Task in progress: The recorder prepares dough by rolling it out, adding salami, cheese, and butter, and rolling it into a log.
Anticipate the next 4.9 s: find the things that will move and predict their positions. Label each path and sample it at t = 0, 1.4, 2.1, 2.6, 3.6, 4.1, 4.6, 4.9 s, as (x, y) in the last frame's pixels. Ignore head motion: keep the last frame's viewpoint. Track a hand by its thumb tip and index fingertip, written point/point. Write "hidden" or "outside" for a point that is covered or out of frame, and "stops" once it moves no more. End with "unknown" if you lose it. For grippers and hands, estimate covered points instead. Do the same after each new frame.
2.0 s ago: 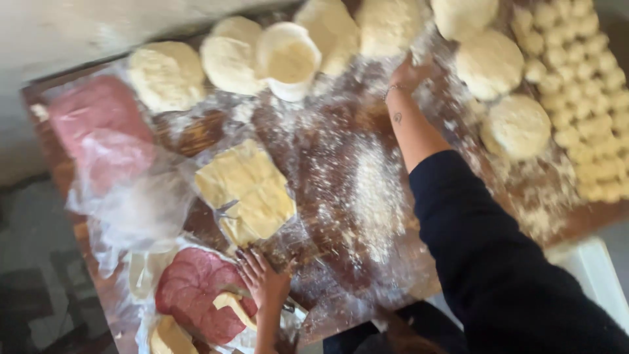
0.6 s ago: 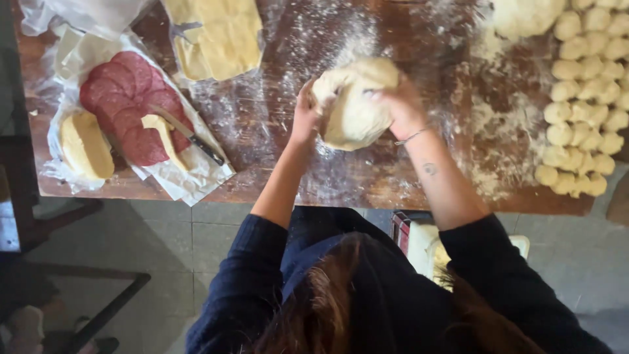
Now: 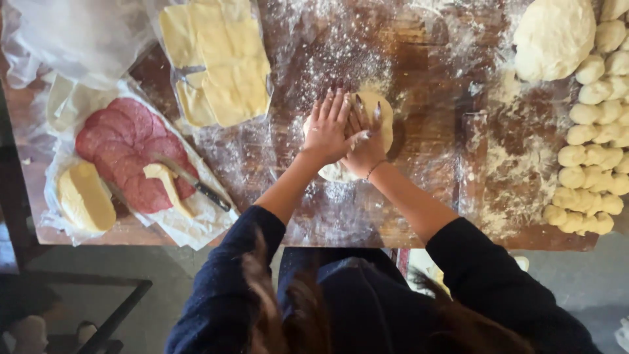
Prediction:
large dough piece: (352, 136) (374, 163) (396, 154) (384, 124) (371, 111) (382, 101) (378, 105) (373, 105)
wooden rolling pin: (472, 152) (472, 152) (386, 191) (381, 129) (359, 133) (380, 103) (363, 154) (360, 146)
left hand: (364, 132)/(346, 92) (354, 205)/(365, 195) (328, 188)/(316, 160) (361, 84)/(342, 13) (307, 123)/(300, 57) (347, 90)/(336, 18) (323, 144)/(300, 88) (311, 138)/(289, 97)
right hand: (333, 145)/(340, 111) (404, 205)/(399, 195) (442, 218)/(457, 198) (475, 115)/(503, 100) (402, 179)/(432, 155) (441, 134)/(480, 115) (410, 162)/(449, 136) (410, 182)/(435, 160)

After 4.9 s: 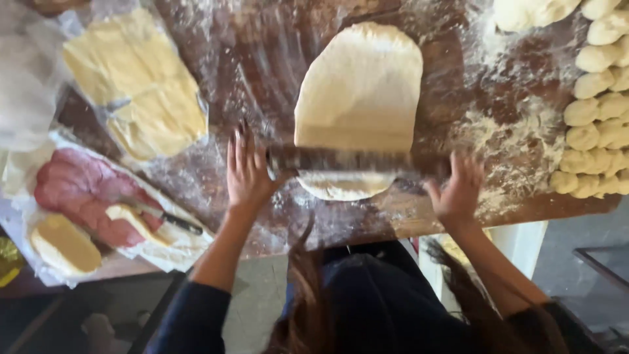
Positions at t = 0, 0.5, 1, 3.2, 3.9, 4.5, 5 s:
large dough piece: (358, 111) (358, 107) (364, 123) (381, 171) (512, 185) (352, 179) (352, 179)
wooden rolling pin: (354, 162) (353, 129) (411, 51) (508, 223) (508, 223) (508, 223) (382, 179)
left hand: (296, 172)/(259, 138) (296, 143)/(261, 77) (357, 9)/outside (413, 133)/(423, 94) (387, 106)/(386, 104) (262, 150)/(273, 130) (309, 190)/(281, 157)
right hand: (422, 182)/(447, 153) (412, 183)/(441, 144) (530, 60)/(603, 21) (399, 224)/(423, 209) (488, 251)/(506, 245) (397, 238)/(422, 213) (426, 229)/(451, 202)

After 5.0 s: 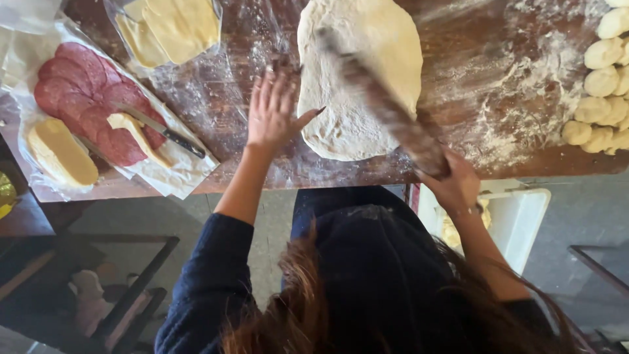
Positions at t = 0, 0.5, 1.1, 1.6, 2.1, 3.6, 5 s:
large dough piece: (359, 71) (345, 75) (321, 52) (344, 37) (362, 85) (332, 3) (369, 20)
wooden rolling pin: (388, 110) (371, 40) (351, 8) (342, 70) (357, 133) outside (377, 109)
right hand: (424, 172)/(451, 149) (495, 41)/(541, 23) (469, 8)/outside (424, 79)/(453, 52) (429, 113)/(456, 80) outside (445, 119)/(470, 93)

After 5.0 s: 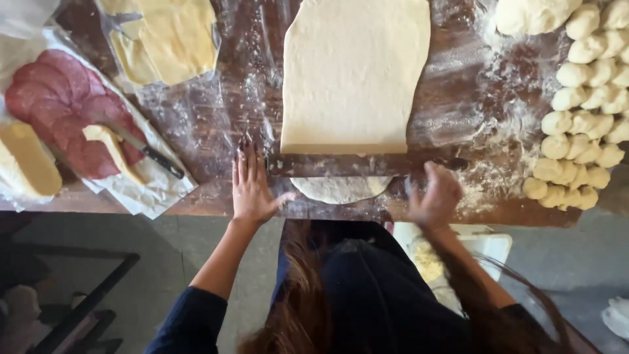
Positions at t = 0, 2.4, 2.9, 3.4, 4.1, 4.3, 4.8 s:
large dough piece: (352, 90) (401, 81) (330, 66) (349, 73) (353, 67) (350, 59) (350, 39)
wooden rolling pin: (352, 164) (460, 125) (460, 125) (460, 125) (387, 67) outside outside
right hand: (410, 176)/(432, 157) (348, 180)/(362, 163) (380, 131)/(402, 130) (380, 150)/(392, 137) (420, 146)/(443, 118) (423, 79)/(447, 53) (415, 53)/(447, 19)

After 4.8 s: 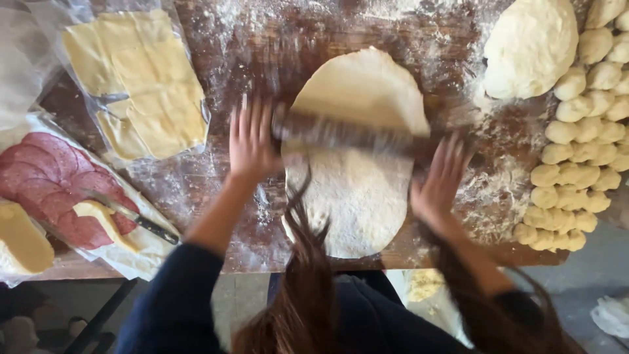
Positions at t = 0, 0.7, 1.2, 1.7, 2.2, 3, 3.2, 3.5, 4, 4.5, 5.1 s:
large dough piece: (356, 152) (352, 148) (354, 83) stops
wooden rolling pin: (352, 138) (356, 298) (396, 204) (394, 187) (179, 215) stops
black-handled knife: (136, 217) (136, 217) (136, 217) (136, 217) (142, 191) (229, 148) stops
curved strip of cheese: (104, 220) (104, 220) (104, 220) (104, 220) (120, 179) (185, 169) stops
small stack of salami slices: hidden hidden hidden hidden hidden hidden hidden hidden (129, 217) (109, 216) (118, 196)
left hand: (302, 154)/(266, 103) (299, 226)/(261, 202) (277, 261)/(233, 254) (166, 224)/(139, 227) (135, 178)/(112, 167) (119, 202)/(93, 196) (95, 213)/(65, 206) (93, 201)/(60, 193) (132, 224)/(130, 215) (115, 219)/(92, 206) (121, 197)/(105, 186)
right hand: (419, 167)/(449, 138) (406, 215)/(427, 195) (442, 205)/(464, 188) (400, 153)/(421, 135) (182, 200)/(165, 173) (125, 162)/(97, 142) (108, 143)/(79, 119) (113, 139)/(105, 126) (113, 165)/(102, 147) (118, 160)/(103, 144) (107, 163)/(94, 156)

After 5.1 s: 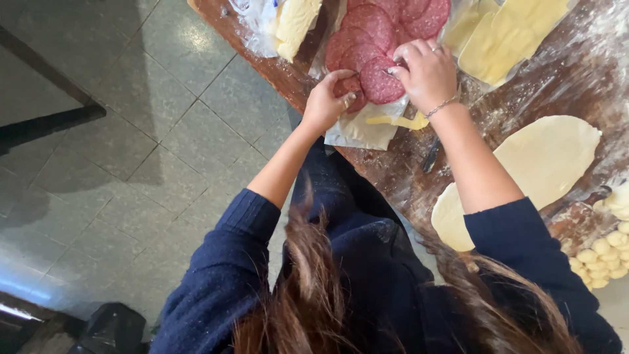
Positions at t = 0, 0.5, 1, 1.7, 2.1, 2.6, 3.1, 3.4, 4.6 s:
small stack of salami slices: (349, 92) (349, 92) (361, 92) (346, 113) (344, 108) (404, 147) (479, 207) (507, 242) (488, 237)
left hand: (354, 98)/(350, 74) (358, 93)/(351, 73) (369, 109)/(363, 87) (342, 112)/(334, 101) (333, 106)/(327, 74) (390, 121)/(401, 125) (499, 202)/(471, 207) (516, 215)/(508, 227) (504, 223)/(491, 229)
right hand: (390, 69)/(396, 56) (382, 73)/(387, 51) (381, 104)/(385, 93) (365, 51)/(379, 32) (359, 59)/(368, 48) (433, 149)/(451, 126) (483, 219)/(498, 207) (535, 249)/(549, 253) (516, 222)/(516, 215)

